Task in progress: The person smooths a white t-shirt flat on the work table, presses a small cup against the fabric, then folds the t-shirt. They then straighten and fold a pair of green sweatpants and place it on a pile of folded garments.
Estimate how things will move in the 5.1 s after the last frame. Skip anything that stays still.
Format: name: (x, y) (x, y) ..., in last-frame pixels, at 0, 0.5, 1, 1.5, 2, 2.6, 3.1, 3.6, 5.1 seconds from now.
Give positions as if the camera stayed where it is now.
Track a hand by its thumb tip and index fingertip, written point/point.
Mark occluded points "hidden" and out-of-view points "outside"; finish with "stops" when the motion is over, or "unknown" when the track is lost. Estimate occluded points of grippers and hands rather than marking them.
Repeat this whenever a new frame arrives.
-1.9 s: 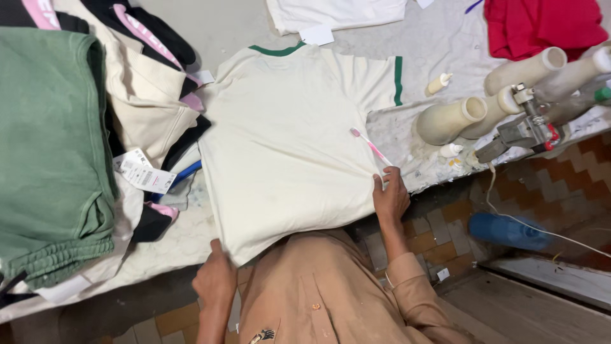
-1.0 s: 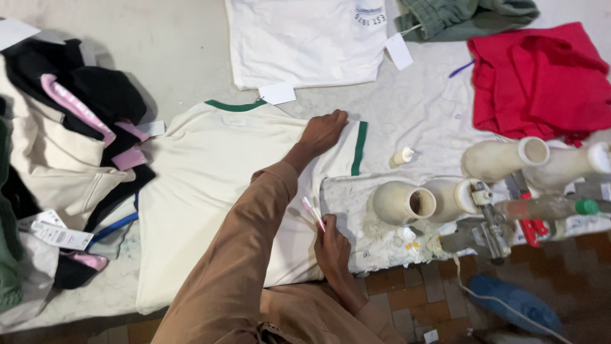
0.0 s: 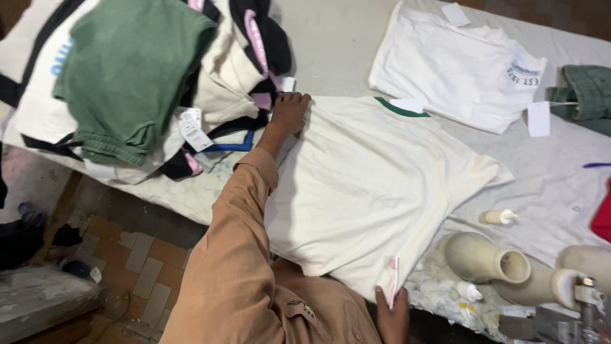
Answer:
white t-shirt with green trim: (368, 186) (365, 200) (370, 195) (367, 189) (368, 188) (365, 187) (363, 187) (387, 186) (357, 209)
pink and white toothbrush: (393, 281) (421, 311) (442, 319) outside (449, 320) (430, 292) (435, 275) (437, 266) hidden
left hand: (300, 116)/(310, 95) (295, 130)/(294, 124) (330, 116)/(329, 112) (308, 100)/(312, 89) (316, 78)/(318, 62) (302, 103)/(286, 91) (293, 111)/(285, 88) (370, 81)/(372, 73) (240, 234)/(240, 241)
right hand: (380, 289)/(390, 286) (403, 302)/(411, 313) (414, 301)/(418, 311) (435, 339)/outside (432, 316)/(434, 326) (419, 294)/(427, 297) (429, 284)/(437, 278) (408, 274)/(410, 268) (421, 328)/(419, 325)

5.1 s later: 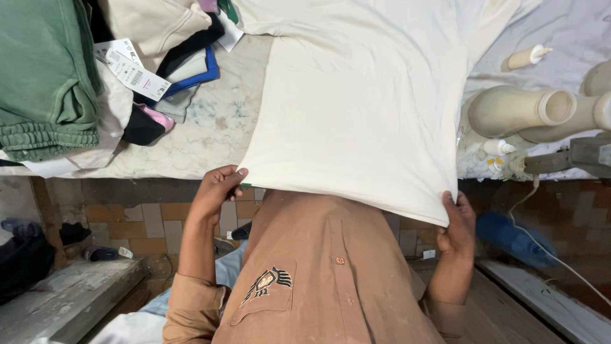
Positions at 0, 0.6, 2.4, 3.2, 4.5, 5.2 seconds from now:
white t-shirt with green trim: (361, 100) (361, 86) (377, 78) (353, 84) stops
pink and white toothbrush: hidden (450, 162) hidden (461, 141) (461, 143) (454, 140)
left hand: (245, 173)/(247, 179) (269, 170)/(269, 179) outside (296, 175)/(295, 187) (269, 166)/(253, 169) (235, 157)/(236, 150)
right hand: (448, 194)/(444, 192) (429, 179)/(442, 173) (465, 177)/(461, 157) (456, 174)/(449, 164) (449, 176)/(447, 171) (448, 171)/(448, 165)

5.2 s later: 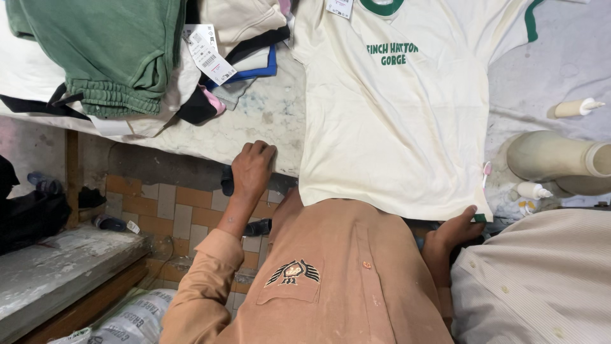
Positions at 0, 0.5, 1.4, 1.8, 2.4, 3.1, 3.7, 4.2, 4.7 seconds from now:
pink and white toothbrush: (485, 178) (489, 179) (498, 190) (490, 184) (502, 185) stops
left hand: (271, 153)/(273, 146) (289, 167)/(282, 170) outside outside (257, 18)/(242, 8) outside outside outside outside
right hand: (474, 207)/(474, 201) (459, 203)/(471, 202) (453, 191)/(481, 209) (445, 190)/(484, 200) (438, 169)/(476, 169) (439, 169)/(478, 168) stops

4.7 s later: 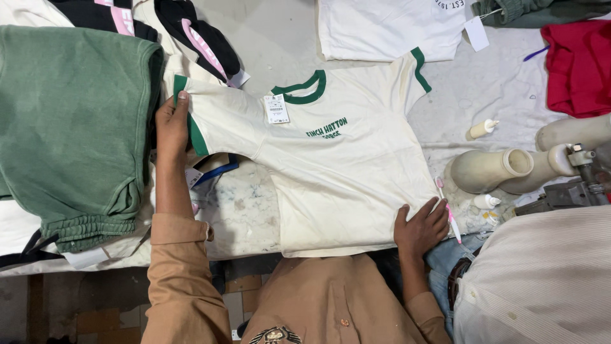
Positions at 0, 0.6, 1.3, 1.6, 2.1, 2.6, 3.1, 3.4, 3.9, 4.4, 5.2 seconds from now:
white t-shirt with green trim: (342, 162) (337, 167) (353, 161) (356, 165) (347, 156) (353, 156) (353, 153) (351, 158) (353, 159) (356, 150) (352, 162)
left hand: (184, 95)/(198, 100) (249, 140)/(232, 116) (338, 67)/(334, 61) (356, 69)/(351, 55) (331, 222)/(332, 212) (297, 234)/(286, 238) (268, 135)/(252, 118) (237, 104)/(220, 101) (277, 166)/(263, 139) (313, 200)/(306, 183) (281, 154)/(259, 147)
right hand: (406, 207)/(438, 198) (403, 189)/(431, 178) (435, 74)/(443, 80) (450, 91)/(456, 94) (400, 164)/(409, 152) (393, 203)/(404, 186) (424, 213)/(453, 212) (439, 219)/(456, 217) (420, 207)/(422, 201) (336, 210)/(335, 194) (340, 214)/(340, 200)

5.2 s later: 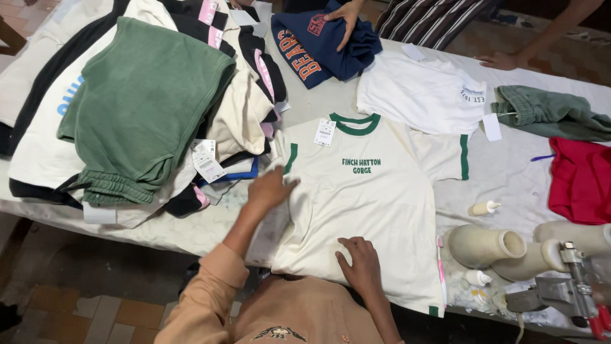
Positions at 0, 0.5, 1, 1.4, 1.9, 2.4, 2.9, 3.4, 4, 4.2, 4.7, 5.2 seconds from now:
white t-shirt with green trim: (361, 208) (368, 208) (327, 160) (362, 191) (356, 206) (361, 213) (352, 205) (366, 213) (360, 212) (347, 206) (346, 205) (359, 203)
left hand: (300, 182)/(282, 170) (315, 189)/(297, 179) (242, 54)/(245, 34) (464, 49)/(460, 17) (304, 255)/(303, 243) (298, 288)/(280, 302) (280, 197)/(274, 193) (389, 148)/(392, 132) (399, 167)/(397, 149) (391, 272)/(390, 244) (285, 184)/(275, 180) (308, 123)/(299, 116)
right hand: (338, 253)/(341, 240) (323, 241)/(325, 231) (323, 285)/(313, 263) (413, 288)/(408, 250) (428, 305)/(417, 309) (447, 312)/(439, 320) (420, 244)/(427, 244) (467, 178)/(461, 181) (471, 181)/(468, 179) (477, 169)/(477, 167) (365, 210)/(371, 195) (375, 244)/(384, 229)

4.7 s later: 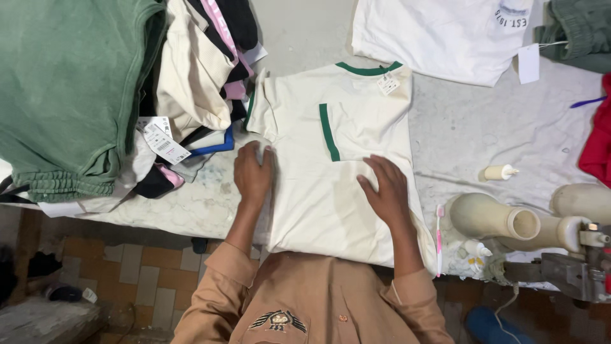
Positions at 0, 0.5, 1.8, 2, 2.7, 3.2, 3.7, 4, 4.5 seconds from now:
white t-shirt with green trim: (339, 167) (353, 166) (340, 164) (338, 166) (355, 169) (349, 171) (363, 187) (362, 189) (363, 182)
left hand: (268, 148)/(257, 143) (288, 72)/(276, 62) (298, 105)/(301, 89) (278, 87)/(278, 81) (425, 82)/(421, 70) (302, 260)/(296, 260) (275, 255)/(284, 253) (267, 261)/(271, 263) (263, 267)/(266, 261)
right hand: (359, 177)/(366, 159) (370, 209)/(381, 192) (353, 172)/(359, 157) (360, 157)/(360, 144) (421, 185)/(425, 165) (427, 260)/(438, 245) (467, 265)/(464, 268) (460, 272)/(463, 272) (465, 277)/(474, 273)

